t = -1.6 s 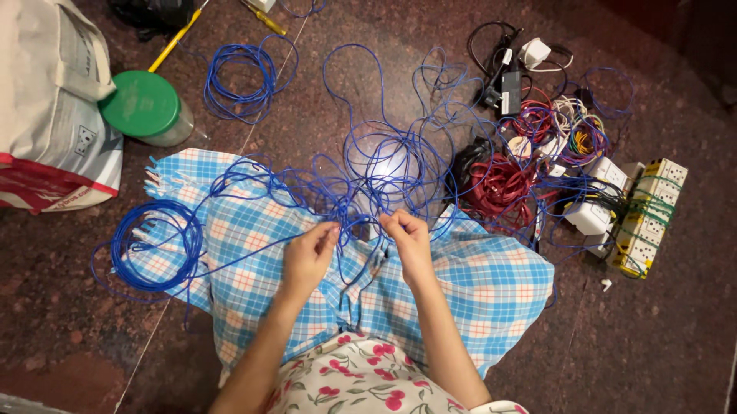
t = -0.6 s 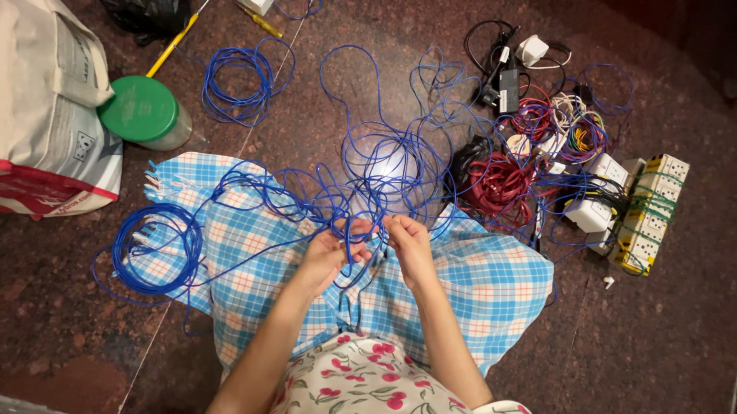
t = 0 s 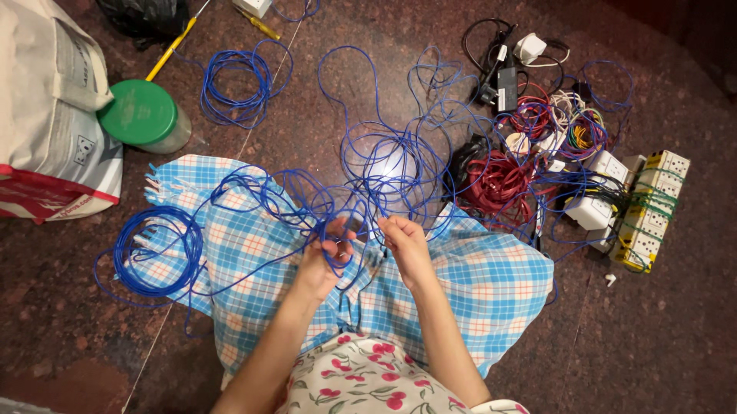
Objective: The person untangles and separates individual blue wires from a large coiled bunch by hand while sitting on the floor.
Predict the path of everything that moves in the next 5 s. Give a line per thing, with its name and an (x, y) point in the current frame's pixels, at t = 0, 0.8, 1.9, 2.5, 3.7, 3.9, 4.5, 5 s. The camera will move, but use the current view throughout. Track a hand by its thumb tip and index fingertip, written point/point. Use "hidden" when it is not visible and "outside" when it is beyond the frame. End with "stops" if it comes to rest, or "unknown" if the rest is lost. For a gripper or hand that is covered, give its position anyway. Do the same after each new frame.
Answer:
tangled blue wire bunch: (351, 205) (348, 206) (348, 205) (347, 203) (339, 203) (338, 204) (331, 209) (332, 207)
left hand: (331, 239)/(343, 225) (333, 248)/(333, 226) (329, 227)/(327, 219) (313, 222)/(314, 215) (269, 213)/(268, 206) (270, 213)/(268, 208) (243, 206)/(240, 203) (242, 217)/(238, 218)
right hand: (384, 219)/(392, 238) (393, 214)/(399, 231) (375, 225)/(380, 241) (402, 209)/(406, 226) (387, 233)/(382, 217) (357, 244)/(343, 215) (327, 238)/(343, 232) (334, 245)/(339, 241)

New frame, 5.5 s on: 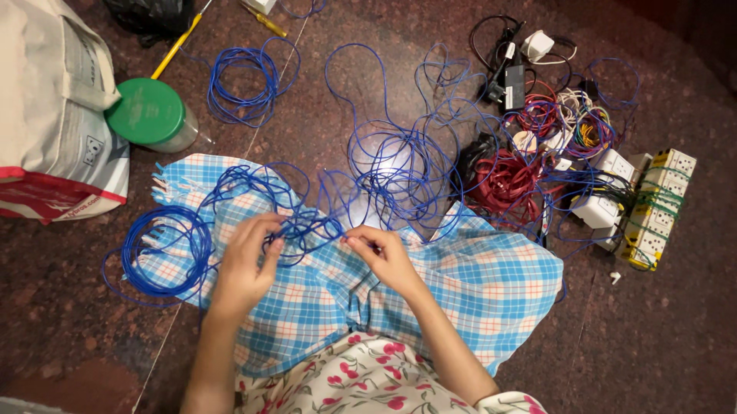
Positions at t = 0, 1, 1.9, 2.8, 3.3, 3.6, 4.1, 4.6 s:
tangled blue wire bunch: (340, 209) (351, 208) (351, 211) (355, 207) (362, 202) (352, 205) stops
left hand: (286, 243)/(277, 224) (338, 255)/(320, 214) (336, 254)/(331, 244) (273, 287)/(274, 293) (202, 244)/(196, 236) (349, 243)/(347, 228) (338, 245)/(349, 223) (342, 266)/(313, 190)
right hand: (350, 242)/(346, 240) (370, 241)/(362, 231) (359, 252)/(350, 259) (406, 216)/(403, 217) (404, 210)/(403, 223) (385, 234)/(379, 244) (367, 238)/(359, 237) (370, 244)/(374, 237)

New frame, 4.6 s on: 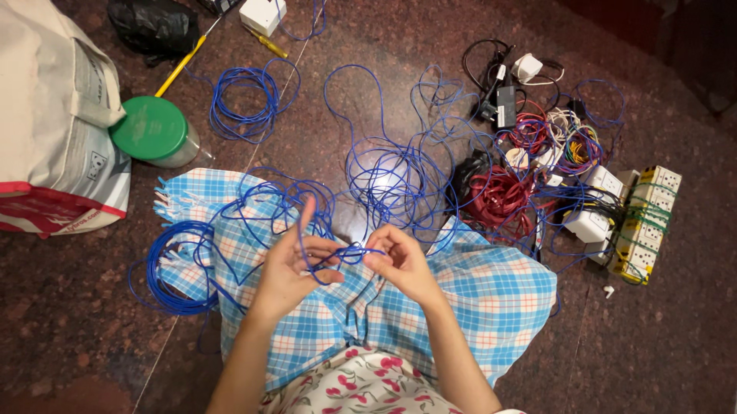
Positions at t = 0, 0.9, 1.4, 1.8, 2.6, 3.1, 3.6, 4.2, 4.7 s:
left hand: (339, 280)/(311, 205) (339, 250)/(314, 217) (341, 248)/(318, 218) (318, 242)/(279, 208) (337, 259)/(313, 222) (351, 260)/(331, 210) (349, 261)/(303, 193) (287, 289)/(316, 288) (346, 259)/(347, 236)
right hand: (366, 258)/(370, 251) (368, 242)/(364, 248) (373, 242)/(372, 246) (369, 252)/(368, 245) (367, 238)/(368, 235) (351, 251)/(347, 241) (373, 231)/(372, 239) (401, 222)/(401, 230) (397, 231)/(399, 234)

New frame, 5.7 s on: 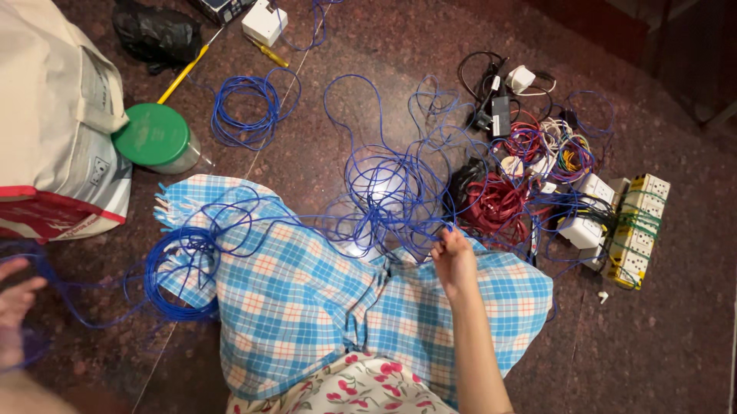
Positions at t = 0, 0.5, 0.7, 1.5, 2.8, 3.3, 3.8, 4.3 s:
left hand: (39, 276)/(3, 261) (317, 240)/(315, 219) (345, 241)/(340, 226) (193, 267)/(183, 242) (317, 289)/(333, 260) (318, 270)/(318, 261) (319, 235)/(323, 230) (321, 247)/(322, 249)
right hand: (444, 231)/(448, 234) (419, 233)/(416, 230) (412, 237)/(410, 234) (364, 245)/(358, 252) (366, 242)/(372, 247) (365, 243)/(369, 247) (352, 237)/(350, 241) (363, 227)/(359, 231)

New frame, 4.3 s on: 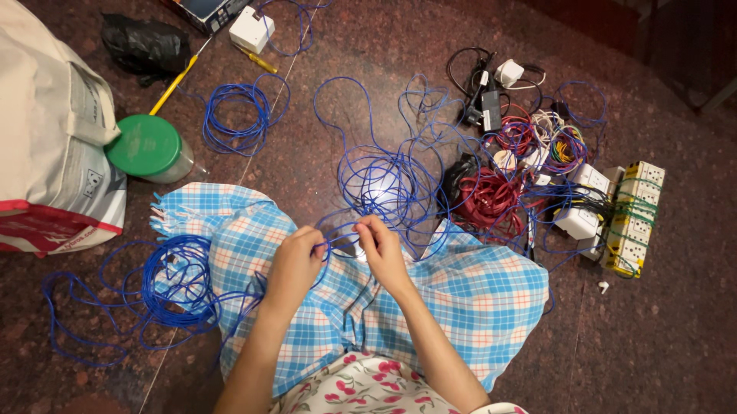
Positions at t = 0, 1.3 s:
left hand: (318, 248)/(319, 250) (382, 257)/(372, 207)
right hand: (359, 226)/(355, 231) (397, 199)/(394, 199)

